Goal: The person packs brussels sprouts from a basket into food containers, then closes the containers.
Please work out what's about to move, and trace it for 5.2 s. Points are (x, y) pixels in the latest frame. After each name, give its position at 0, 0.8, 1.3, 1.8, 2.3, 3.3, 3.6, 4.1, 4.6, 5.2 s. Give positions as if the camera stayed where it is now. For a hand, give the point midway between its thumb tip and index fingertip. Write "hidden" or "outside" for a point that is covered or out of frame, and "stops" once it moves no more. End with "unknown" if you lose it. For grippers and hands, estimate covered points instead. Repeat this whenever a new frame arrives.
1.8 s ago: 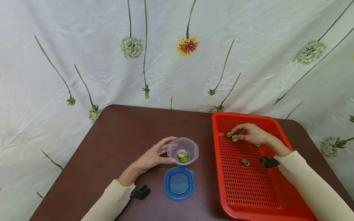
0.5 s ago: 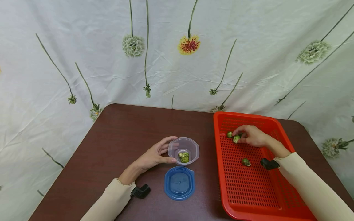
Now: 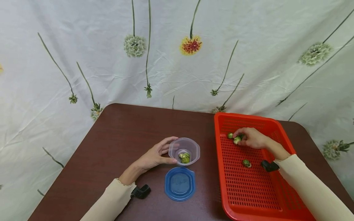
brussels sprout: (237, 140) (236, 141) (235, 139) (237, 136) (238, 134) (237, 131) (237, 129) (232, 130) (228, 129) (222, 130)
right hand: (228, 140) (227, 141) (226, 140) (228, 137) (229, 135) (229, 132) (228, 131) (223, 131) (219, 131) (213, 132)

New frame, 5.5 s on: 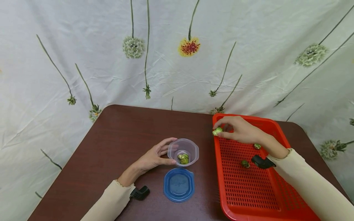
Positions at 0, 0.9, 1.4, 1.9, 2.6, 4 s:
brussels sprout: (217, 131) (205, 137) (197, 140) (192, 148) (191, 154) (187, 150)
right hand: (209, 133) (196, 140) (188, 143) (184, 150) (184, 154) (192, 143)

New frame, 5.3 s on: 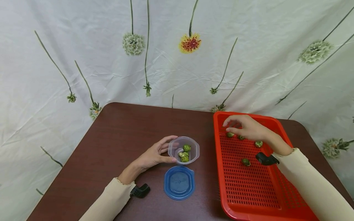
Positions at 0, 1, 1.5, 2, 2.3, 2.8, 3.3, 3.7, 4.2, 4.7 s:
brussels sprout: (230, 134) (230, 134) (230, 135) (231, 136) (232, 136) (232, 136) (233, 132) (235, 130) (232, 128) (228, 128)
right hand: (218, 129) (222, 132) (222, 134) (223, 136) (223, 138) (223, 137) (224, 133) (226, 131) (224, 129) (219, 130)

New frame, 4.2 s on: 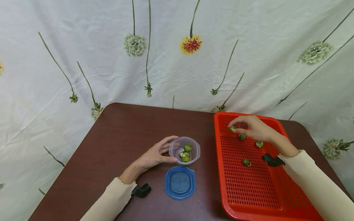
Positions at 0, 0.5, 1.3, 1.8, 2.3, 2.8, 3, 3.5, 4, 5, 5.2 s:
brussels sprout: (233, 128) (228, 128) (215, 134) (205, 143) (189, 142) (183, 149) (182, 150) (182, 151) (178, 156) stops
right hand: (224, 130) (220, 130) (206, 136) (195, 144) (181, 144) (174, 152) (173, 153) (173, 153) (178, 146) (215, 130) (221, 128)

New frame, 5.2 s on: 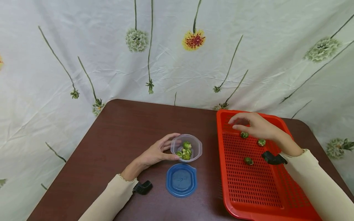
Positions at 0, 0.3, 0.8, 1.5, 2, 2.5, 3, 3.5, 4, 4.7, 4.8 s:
right hand: (223, 126) (229, 125) (235, 130) (235, 134) (235, 136) (237, 138) (237, 139) (236, 138) (233, 134) (232, 131) (231, 131)

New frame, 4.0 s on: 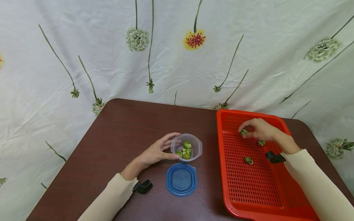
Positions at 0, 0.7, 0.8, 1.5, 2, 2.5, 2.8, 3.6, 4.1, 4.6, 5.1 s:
brussels sprout: (244, 132) (242, 128) (242, 128) (237, 124) (228, 125) (218, 130) (209, 137) (183, 144) (184, 145) (182, 146) (180, 146)
right hand: (233, 134) (232, 131) (232, 130) (226, 128) (217, 129) (207, 134) (199, 140) (175, 147) (176, 148) (174, 145) (176, 143)

